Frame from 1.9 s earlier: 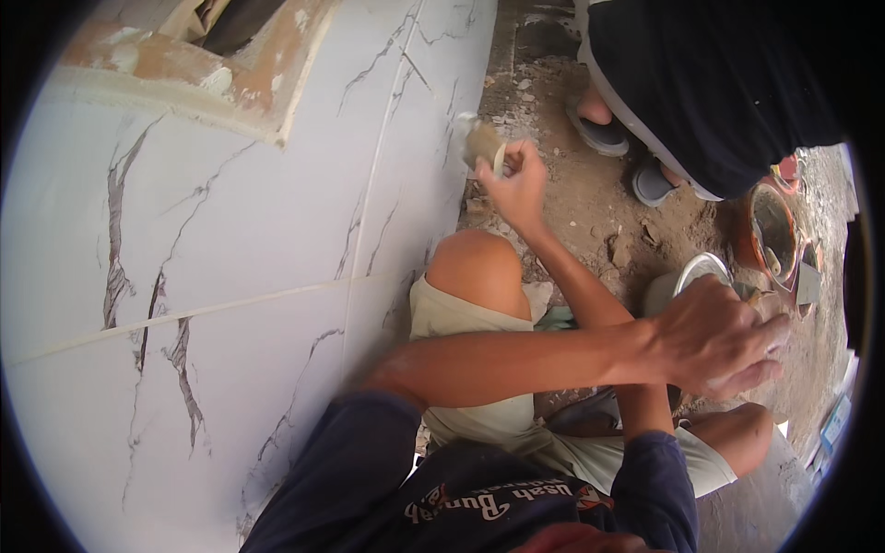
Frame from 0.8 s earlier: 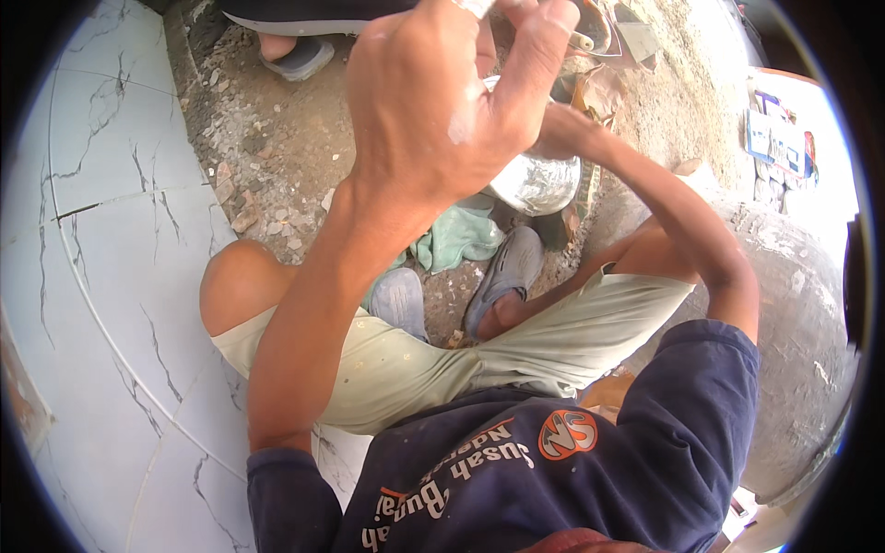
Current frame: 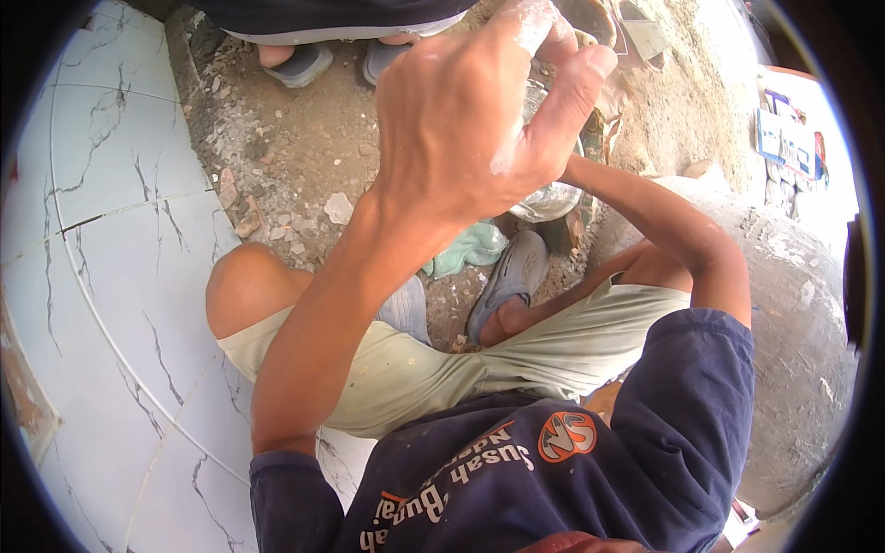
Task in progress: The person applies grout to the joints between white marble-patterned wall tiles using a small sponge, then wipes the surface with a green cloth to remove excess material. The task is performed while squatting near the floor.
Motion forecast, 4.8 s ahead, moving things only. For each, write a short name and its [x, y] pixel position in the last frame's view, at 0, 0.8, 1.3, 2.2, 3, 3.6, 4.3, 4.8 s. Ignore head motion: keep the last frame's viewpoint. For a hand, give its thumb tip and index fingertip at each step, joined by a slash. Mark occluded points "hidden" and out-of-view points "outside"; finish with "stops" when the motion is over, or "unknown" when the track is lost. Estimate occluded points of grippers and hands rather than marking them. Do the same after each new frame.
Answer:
small yellowish grout sponge: hidden [317, 175] [233, 180] [170, 180] [149, 194] [218, 177] [220, 107] [537, 126]
left hand: [605, 54]/[565, 48] [676, 218]/[637, 175] [684, 218]/[643, 167] [679, 225]/[642, 171] [656, 194]/[605, 157] [642, 160]/[590, 89] [617, 101]/[563, 69] outside
right hand: [504, 168]/[506, 154] [337, 169]/[323, 142] [224, 184]/[239, 171] [161, 179]/[175, 170] [138, 199]/[154, 177] [213, 169]/[231, 159] [220, 93]/[223, 76] [531, 118]/[529, 100]

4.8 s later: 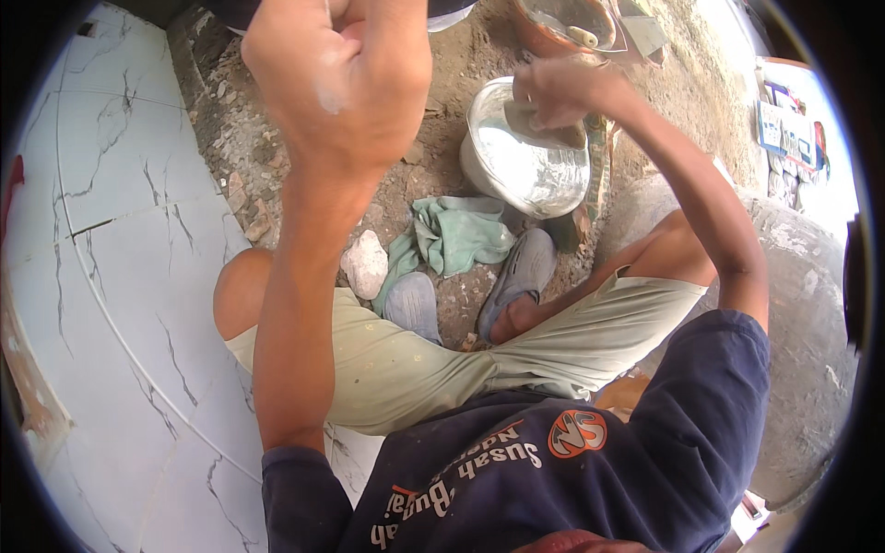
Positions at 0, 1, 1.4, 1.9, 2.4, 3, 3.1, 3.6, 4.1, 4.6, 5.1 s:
small yellowish grout sponge: [542, 124] [539, 164] [471, 94] [133, 215] [138, 197] [119, 187] [119, 237] [106, 190] [91, 219] [117, 191] [82, 237]
left hand: outside outside [679, 137]/[630, 105] [675, 242]/[638, 187] [645, 257]/[609, 187] [665, 278]/[629, 210] [661, 275]/[627, 208] [676, 270]/[652, 181] [666, 260]/[628, 201] [665, 256]/[638, 181] [681, 276]/[652, 217]
right hand: [536, 117]/[533, 98] [531, 167]/[531, 149] [486, 106]/[457, 88] [150, 235]/[140, 213] [126, 195]/[141, 173] [132, 208]/[136, 185] [136, 253]/[134, 231] [93, 191]/[109, 154] [110, 243]/[109, 214] [102, 193]/[117, 157] [105, 238]/[108, 217]

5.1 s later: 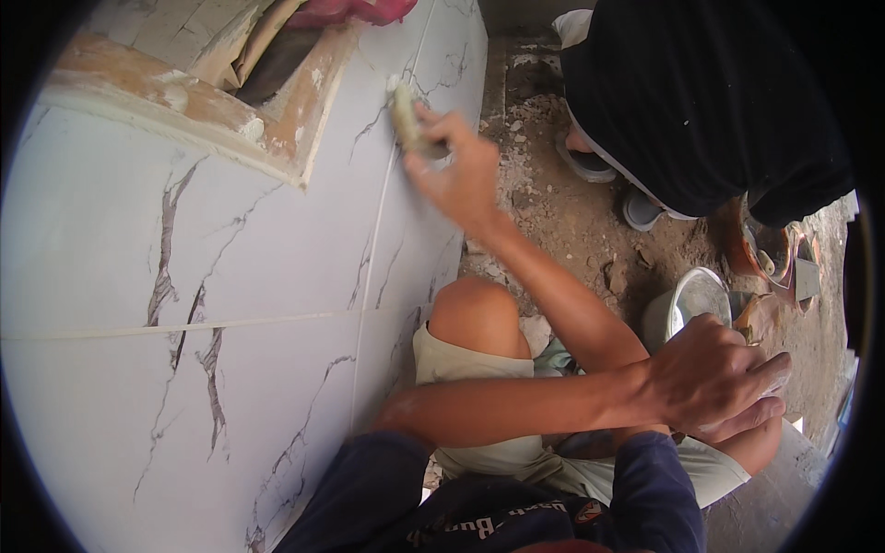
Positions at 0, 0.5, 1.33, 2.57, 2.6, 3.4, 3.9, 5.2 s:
small yellowish grout sponge: [408, 119] [418, 90] [427, 162] [471, 158] [466, 152] [467, 149] [400, 190] [446, 209]
left hand: [768, 409]/[767, 370] [768, 386]/[761, 357] [763, 399]/[764, 360] [772, 366]/[766, 328] [775, 369]/[770, 331] [766, 376]/[765, 337] [769, 385]/[760, 351] [753, 383]/[749, 346]
right hand: [424, 141]/[444, 132] [417, 96]/[442, 84] [437, 183]/[441, 151] [466, 152]/[481, 145] [464, 144]/[480, 140] [473, 174]/[479, 153] [423, 212]/[418, 180] [460, 228]/[454, 203]

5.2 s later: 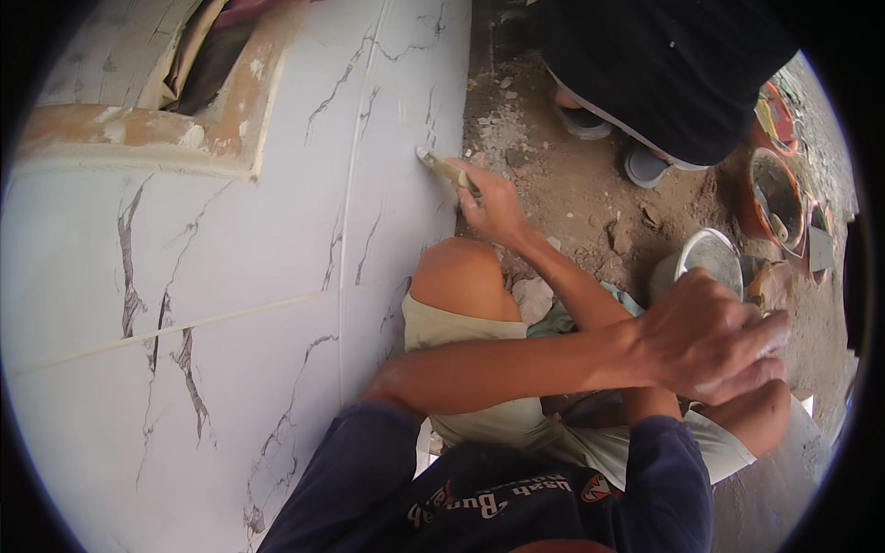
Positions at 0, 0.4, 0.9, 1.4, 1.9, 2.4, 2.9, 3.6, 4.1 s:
small yellowish grout sponge: [444, 169] [427, 100] [427, 132] [428, 104] [515, 111] [555, 160] [732, 266] [684, 294] [707, 305]
left hand: [765, 376]/[764, 333] [774, 372]/[777, 319] [776, 368]/[776, 322] [776, 377]/[777, 339] [776, 388]/[778, 341] [754, 431]/[755, 396] [693, 477]/[695, 460] [702, 465]/[696, 455] [706, 469]/[702, 460]
right hand: [460, 188]/[452, 162] [428, 104]/[438, 91] [437, 154]/[443, 131] [419, 99]/[443, 86] [526, 106]/[536, 97] [560, 166]/[567, 144] [742, 270]/[744, 243] [692, 310]/[689, 295] [709, 312]/[704, 283]

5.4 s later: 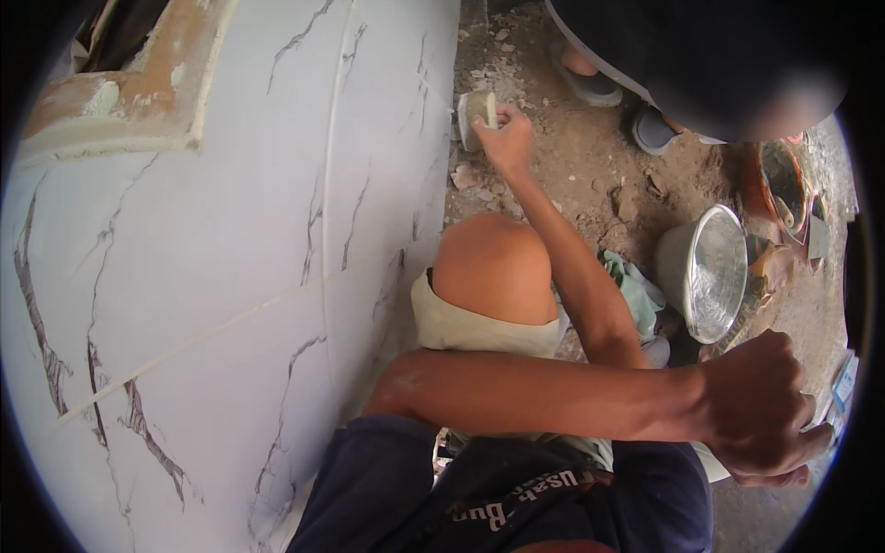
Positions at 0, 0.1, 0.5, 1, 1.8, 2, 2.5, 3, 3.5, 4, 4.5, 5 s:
small yellowish grout sponge: [476, 119] [484, 124] [470, 114] [499, 98] [430, 60] [503, 27] [446, 122] [414, 40] [440, 121] [408, 36] [432, 110] [411, 41]
left hand: [781, 475]/[778, 428] [782, 473]/[780, 426] [778, 477]/[775, 435] [777, 474]/[781, 428] [772, 467]/[778, 421] [773, 470]/[782, 425] [772, 449]/[777, 410] [780, 430]/[786, 391] [767, 430]/[779, 394] [787, 433]/[784, 408] [770, 453]/[777, 413] [784, 429]/[789, 395]
right hand: [471, 119]/[485, 112] [477, 121]/[491, 117] [462, 113]/[479, 111] [499, 97]/[510, 96] [430, 56]/[445, 50] [495, 52]/[515, 47] [446, 144]/[459, 132] [418, 29]/[439, 27] [443, 135]/[461, 123] [403, 18]/[434, 17] [434, 128]/[450, 115] [398, 28]/[432, 24]

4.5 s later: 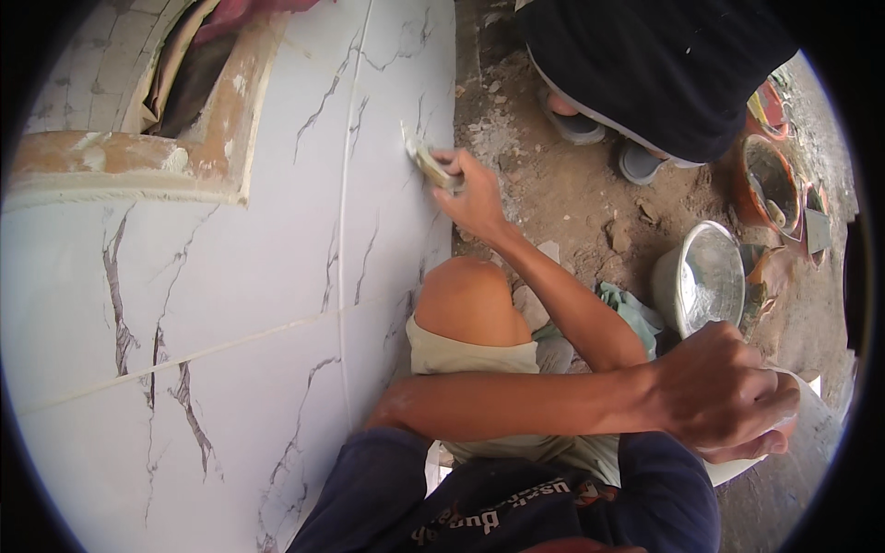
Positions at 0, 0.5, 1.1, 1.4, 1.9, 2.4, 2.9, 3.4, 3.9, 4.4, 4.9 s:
small yellowish grout sponge: [433, 166] [410, 106] [451, 145] [416, 115] [438, 90] [407, 102] [511, 158] [463, 149] [409, 115] [354, 218] [460, 94]
left hand: [763, 446]/[765, 405] [774, 419]/[775, 385] [760, 422]/[776, 376] [767, 428]/[767, 391] [762, 449]/[775, 396] [761, 436]/[768, 389] [769, 429]/[774, 391] [759, 455]/[756, 430] [755, 455]/[758, 409] [758, 436]/[758, 401] [770, 429]/[766, 395]
right hand: [436, 182]/[448, 170] [399, 95]/[427, 88] [453, 162]/[467, 147] [411, 105]/[439, 97] [428, 114]/[451, 103] [398, 97]/[424, 90] [511, 154]/[525, 151] [459, 141]/[480, 138] [406, 114]/[432, 99] [391, 239]/[386, 204] [486, 98]/[476, 79]

